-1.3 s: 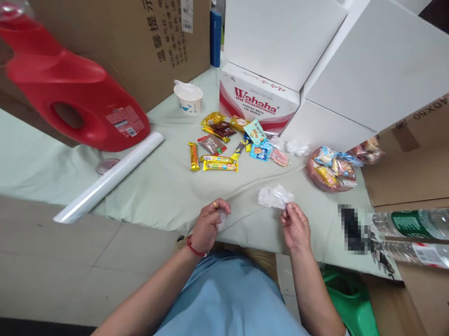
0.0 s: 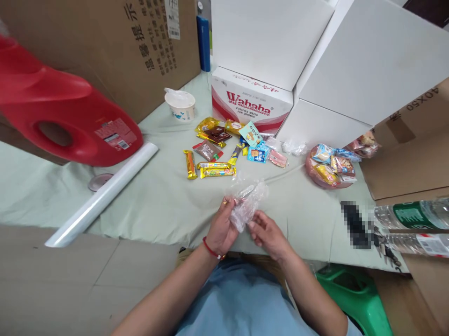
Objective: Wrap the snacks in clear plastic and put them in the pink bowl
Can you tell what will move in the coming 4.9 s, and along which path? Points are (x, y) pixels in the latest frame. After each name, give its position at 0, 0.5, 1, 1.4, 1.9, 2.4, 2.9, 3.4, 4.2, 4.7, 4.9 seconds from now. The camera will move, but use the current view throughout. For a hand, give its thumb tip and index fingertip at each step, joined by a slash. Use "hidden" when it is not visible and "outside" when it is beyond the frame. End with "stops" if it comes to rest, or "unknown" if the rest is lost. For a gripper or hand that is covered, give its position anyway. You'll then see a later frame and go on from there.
clear plastic wrap sheet: (248, 204) (219, 199) (225, 210) (233, 206) (248, 203) (242, 215) (246, 208) (253, 205) (258, 203) stops
left hand: (235, 198)/(234, 204) (203, 197)/(204, 203) (208, 202)/(210, 206) (212, 199)/(212, 202) (220, 193)/(218, 199) (214, 192)/(212, 198) (219, 181)/(215, 187) (249, 206)/(248, 203) (265, 214)/(259, 219) (262, 214)/(261, 218) (264, 219)/(260, 219)
right hand: (250, 221)/(248, 215) (267, 231)/(268, 224) (276, 195)/(273, 202) (251, 200)/(256, 204) (289, 206)/(270, 199) (274, 226)/(265, 220) (270, 229)/(271, 227) (270, 233)/(273, 227) (270, 238)/(262, 228) (263, 231)/(264, 228) (258, 233)/(259, 241)

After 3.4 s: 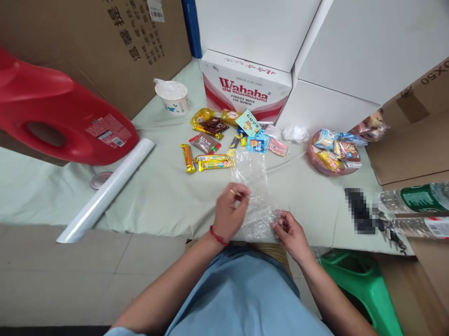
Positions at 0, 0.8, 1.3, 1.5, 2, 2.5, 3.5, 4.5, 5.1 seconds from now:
clear plastic wrap sheet: (253, 196) (258, 193) (259, 193) (258, 191) (262, 196) (241, 200) (252, 204) stops
dark brown snack packet: (214, 125) (214, 125) (214, 125) (214, 125) (214, 125) (214, 125) (214, 125) (209, 126) (310, 178)
left hand: (249, 196)/(247, 194) (266, 205)/(261, 209) (263, 205)/(262, 208) (265, 210)/(261, 209) (259, 210)/(258, 210) (208, 226)/(203, 226) (236, 194)/(235, 177) (227, 197)/(230, 181) (226, 197)/(230, 180)
right hand: (272, 223)/(275, 217) (271, 228)/(263, 218) (265, 221)/(265, 218) (260, 223)/(261, 230) (280, 194)/(279, 195) (268, 199)/(271, 195) (265, 196)/(262, 183) (215, 126)/(210, 122) (313, 182)/(309, 169)

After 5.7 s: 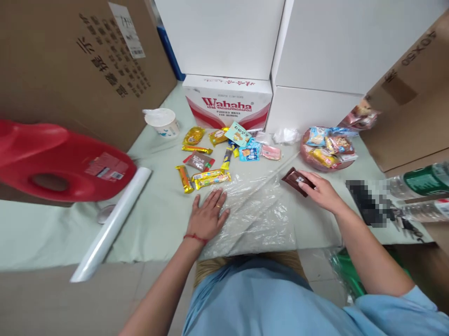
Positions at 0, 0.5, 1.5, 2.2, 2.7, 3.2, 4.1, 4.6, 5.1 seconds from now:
clear plastic wrap sheet: (254, 211) (254, 211) (254, 211) (248, 217) (244, 200) (244, 203) (246, 208) (257, 206) (253, 205)
dark brown snack packet: (297, 181) (238, 207) (241, 202) (245, 208) (245, 208) (245, 208) (240, 209) (243, 211) (247, 206)
left hand: (226, 210)/(227, 193) (226, 211)/(227, 193) (226, 210)/(226, 193) (213, 246)/(219, 229) (205, 215)/(207, 218) (195, 220)/(201, 212) (198, 203)/(199, 199) (240, 213)/(241, 208) (244, 223)/(250, 207)
right hand: (296, 185)/(290, 174) (242, 212)/(234, 200) (245, 211)/(237, 197) (282, 238)/(276, 232) (279, 207)/(278, 211) (257, 178)/(256, 173) (250, 219)/(232, 216) (248, 221)/(238, 216) (265, 200)/(264, 200)

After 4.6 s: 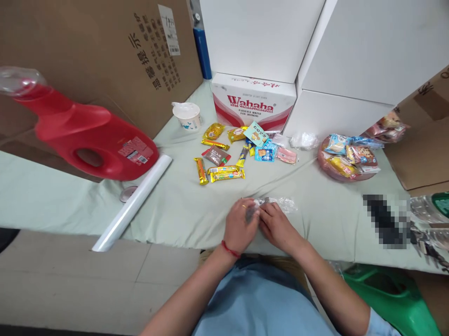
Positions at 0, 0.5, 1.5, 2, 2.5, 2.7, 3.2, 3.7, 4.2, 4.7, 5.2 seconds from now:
clear plastic wrap sheet: (269, 206) (264, 205) (269, 192) (331, 151) (328, 148) (331, 145) (334, 151) stops
dark brown snack packet: (255, 209) (258, 205) (270, 192) (331, 151) (328, 148) (331, 145) (334, 151) stops
clear plastic wrap sheet: hidden hidden hidden hidden hidden hidden hidden hidden (305, 140) (288, 146) (298, 221)
left hand: (253, 210)/(254, 206) (255, 221)/(262, 207) (217, 221)/(221, 215) (217, 222)/(220, 215) (217, 222)/(220, 215) (216, 221)/(220, 216) (217, 222)/(220, 216) (218, 220)/(220, 215) (216, 222)/(220, 217) (217, 223)/(220, 216) (260, 235)/(259, 222)
right hand: (260, 219)/(251, 213) (279, 201)/(277, 202) (280, 191)/(274, 184) (337, 140)/(329, 139) (333, 140)/(327, 144) (331, 144)/(325, 143) (357, 135)/(364, 131) (342, 144)/(345, 134) (305, 144)/(303, 145) (286, 147)/(289, 155) (302, 213)/(304, 220)

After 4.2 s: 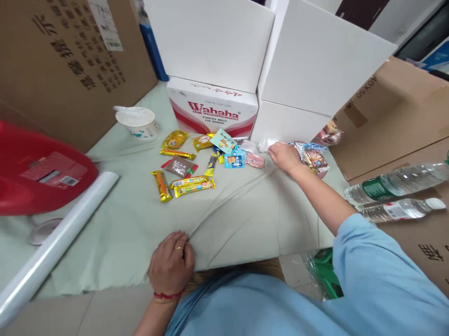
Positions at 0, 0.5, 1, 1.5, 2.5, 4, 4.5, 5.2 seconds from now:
clear plastic wrap sheet: (270, 146) (259, 152) (275, 221) (262, 227) (251, 229) (257, 227) (249, 221) (234, 239)
left hand: (185, 242)/(189, 235) (186, 243)/(189, 235) (233, 247)/(232, 234) (249, 237)/(246, 231) (234, 238)/(238, 222) (223, 235)/(222, 239) (210, 221)/(210, 230) (192, 233)/(207, 215)
right hand: (271, 150)/(269, 151) (253, 154)/(257, 161) (273, 216)/(276, 222) (260, 219)/(263, 225) (257, 224)/(253, 223) (279, 209)/(281, 208) (276, 216)/(276, 216) (250, 226)/(248, 227)

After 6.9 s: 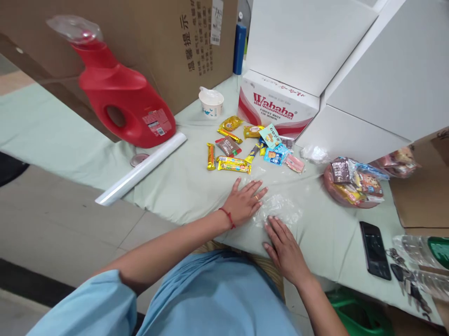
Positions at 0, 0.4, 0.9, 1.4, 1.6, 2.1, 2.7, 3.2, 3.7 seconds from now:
clear plastic wrap sheet: (274, 210) (278, 209) (275, 213) (282, 214) (273, 217) stops
mint green snack packet: (271, 136) (271, 136) (271, 136) (271, 136) (271, 136) (271, 136) (296, 159) (264, 208) (302, 193)
left hand: (259, 204)/(265, 191) (254, 213)/(257, 193) (244, 194)/(247, 183) (261, 198)/(268, 190) (259, 198)/(261, 187) (260, 201)/(263, 187) (261, 199)/(263, 186) (255, 196)/(261, 182) (252, 202)/(257, 186)
right hand: (267, 244)/(264, 223) (297, 245)/(291, 235) (235, 246)/(231, 223) (233, 250)/(231, 226) (235, 251)/(231, 229) (278, 161)/(278, 159) (295, 161)/(294, 167) (272, 221)/(261, 200) (301, 195)/(296, 185)

